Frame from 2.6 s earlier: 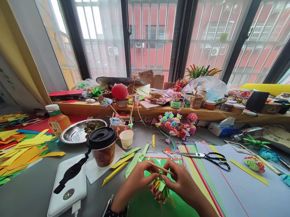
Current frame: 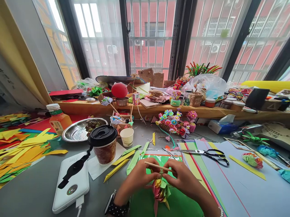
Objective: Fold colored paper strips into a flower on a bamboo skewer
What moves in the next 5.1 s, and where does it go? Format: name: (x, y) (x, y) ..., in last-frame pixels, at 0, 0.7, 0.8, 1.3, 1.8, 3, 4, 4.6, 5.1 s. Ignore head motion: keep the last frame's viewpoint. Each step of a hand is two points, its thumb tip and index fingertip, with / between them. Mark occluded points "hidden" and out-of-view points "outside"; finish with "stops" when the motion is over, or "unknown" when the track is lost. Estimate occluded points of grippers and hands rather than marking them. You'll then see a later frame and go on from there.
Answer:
multicolored folded paper flower: (161, 189) (160, 189) (159, 189) (160, 187) (160, 163) (157, 163) (158, 163) (156, 172) (154, 176)
bamboo skewer: (170, 171) (168, 172) (168, 172) (169, 171) (174, 161) (170, 161) (172, 167) (169, 173) (167, 173)
left hand: (161, 175)/(161, 175) (157, 176)/(158, 175) (157, 176)/(158, 176) (158, 173)/(160, 174) (164, 171)/(160, 153) (165, 170)/(159, 153) (166, 170)/(160, 151) (157, 161)/(157, 163) (159, 164)/(158, 164)
right hand: (165, 175)/(165, 177) (163, 176)/(164, 178) (163, 176)/(164, 178) (162, 173)/(165, 176) (167, 159)/(168, 163) (166, 161)/(163, 162) (168, 163)/(161, 161) (164, 165)/(158, 166) (164, 168)/(155, 168)

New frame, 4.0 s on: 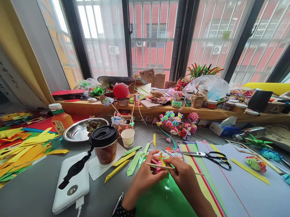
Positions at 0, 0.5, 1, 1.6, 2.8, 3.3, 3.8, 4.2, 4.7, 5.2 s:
multicolored folded paper flower: (159, 165) (157, 173) (155, 178) (155, 172) (160, 167) (164, 155) (166, 155) (168, 154) (159, 155) (159, 159)
bamboo skewer: (173, 169) (171, 175) (168, 175) (170, 176) (172, 176) (174, 161) (178, 156) (180, 154) (171, 168) (169, 171)
left hand: (167, 172)/(160, 152) (158, 162)/(158, 164) (160, 165)/(159, 166) (156, 162)/(157, 162) (159, 160)/(157, 162) (160, 165)/(164, 165) (162, 168)/(169, 165) (166, 167)/(165, 159) (154, 153)/(156, 146) (154, 153)/(157, 147)
right hand: (169, 165)/(162, 162) (165, 167)/(159, 168) (165, 170)/(156, 169) (166, 167)/(161, 167) (168, 166)/(164, 165) (169, 160)/(167, 163) (172, 157)/(171, 163) (174, 156)/(173, 161) (166, 167)/(163, 167) (165, 168)/(162, 172)

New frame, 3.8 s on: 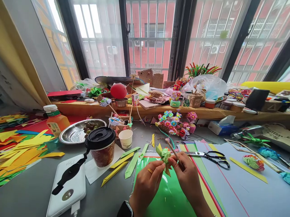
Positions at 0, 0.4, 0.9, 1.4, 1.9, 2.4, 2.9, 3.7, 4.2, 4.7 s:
multicolored folded paper flower: (165, 156) (167, 155) (158, 156) (157, 160) (157, 160) (157, 158) (158, 156) (159, 156) (161, 161) (158, 164)
bamboo skewer: (176, 157) (179, 155) (169, 170) (167, 173) (170, 174) (171, 171) (168, 158) (173, 165) (176, 169) (174, 170)
left hand: (161, 170)/(168, 166) (164, 169)/(164, 160) (152, 155)/(155, 147) (152, 154)/(155, 148) (156, 156)/(155, 153) (158, 164)/(157, 151) (161, 164)/(158, 152) (162, 161)/(158, 151) (157, 164)/(159, 162) (156, 169)/(159, 170)
right hand: (170, 158)/(169, 164) (173, 157)/(171, 162) (164, 168)/(161, 168) (163, 170)/(161, 173) (166, 167)/(162, 169) (167, 166)/(164, 167) (171, 159)/(166, 169) (165, 161)/(164, 164) (164, 164)/(161, 165) (162, 168)/(159, 171)

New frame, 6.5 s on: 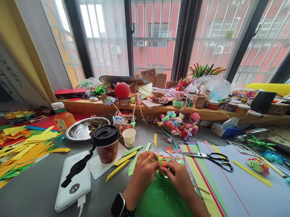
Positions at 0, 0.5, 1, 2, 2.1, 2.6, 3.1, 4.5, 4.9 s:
bamboo skewer: (178, 175) (177, 169) (170, 168) (172, 168) (172, 169) (172, 168) (179, 178) (180, 176) (184, 179)
left hand: (158, 164)/(160, 168) (157, 160)/(149, 138) (155, 152)/(163, 150) (156, 152)/(163, 153) (157, 152)/(162, 154) (157, 154)/(163, 154) (153, 154)/(161, 150) (161, 176)/(163, 154) (160, 177)/(163, 156)
right hand: (162, 166)/(161, 171) (167, 161)/(166, 165) (165, 168)/(161, 169) (165, 166)/(163, 168) (165, 166)/(163, 168) (165, 165)/(165, 169) (167, 166)/(164, 165) (165, 175)/(165, 154) (168, 170)/(164, 156)

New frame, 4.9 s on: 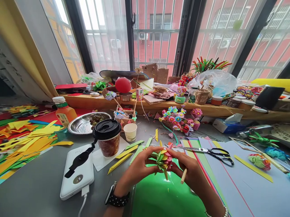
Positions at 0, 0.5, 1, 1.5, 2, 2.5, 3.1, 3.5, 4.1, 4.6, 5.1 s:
multicolored folded paper flower: (164, 160) (163, 162) (163, 160) (162, 151) (166, 142) (160, 151) (164, 162) (167, 158) (167, 158) (167, 161) (168, 168)
bamboo skewer: (185, 172) (186, 173) (184, 172) (189, 169) (186, 165) (182, 168) (182, 171) (182, 170) (181, 172) (180, 172) (179, 170)
left hand: (162, 170)/(165, 150) (161, 170)/(166, 153) (162, 167)/(165, 153) (157, 154)/(154, 138) (167, 163)/(159, 148) (158, 152)/(154, 149) (161, 153)/(159, 146) (164, 157)/(166, 158) (163, 157)/(163, 159) (163, 159)/(166, 160) (163, 162)/(165, 165)
right hand: (169, 164)/(166, 150) (168, 167)/(164, 155) (168, 165)/(165, 154) (175, 157)/(173, 157) (173, 154)/(176, 159) (167, 162)/(168, 157) (170, 160)/(168, 162) (172, 158)/(170, 159) (171, 159)/(168, 159) stops

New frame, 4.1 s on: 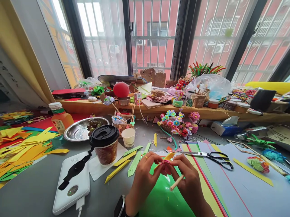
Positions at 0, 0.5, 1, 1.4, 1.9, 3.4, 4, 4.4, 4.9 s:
multicolored folded paper flower: (166, 164) (167, 167) (167, 174) (168, 180) (167, 187) (163, 185) (161, 181) (161, 179) (165, 163)
bamboo skewer: (180, 179) (180, 179) (179, 177) (180, 178) (182, 178) (181, 177) (178, 177) (175, 176) (185, 171)
left hand: (162, 164)/(162, 165) (163, 166)/(165, 167) (162, 169)/(165, 172) (163, 173)/(164, 176) (163, 179)/(165, 180) (165, 172)/(163, 175) (161, 169)/(162, 172) (160, 169)/(161, 170) (154, 155)/(150, 145)
right hand: (170, 166)/(167, 165) (170, 166)/(166, 167) (168, 168)/(166, 168) (167, 172)/(168, 174) (166, 178)/(169, 177) (169, 174)/(169, 177) (166, 172)/(165, 173) (165, 172)/(164, 173) (173, 162)/(172, 160)

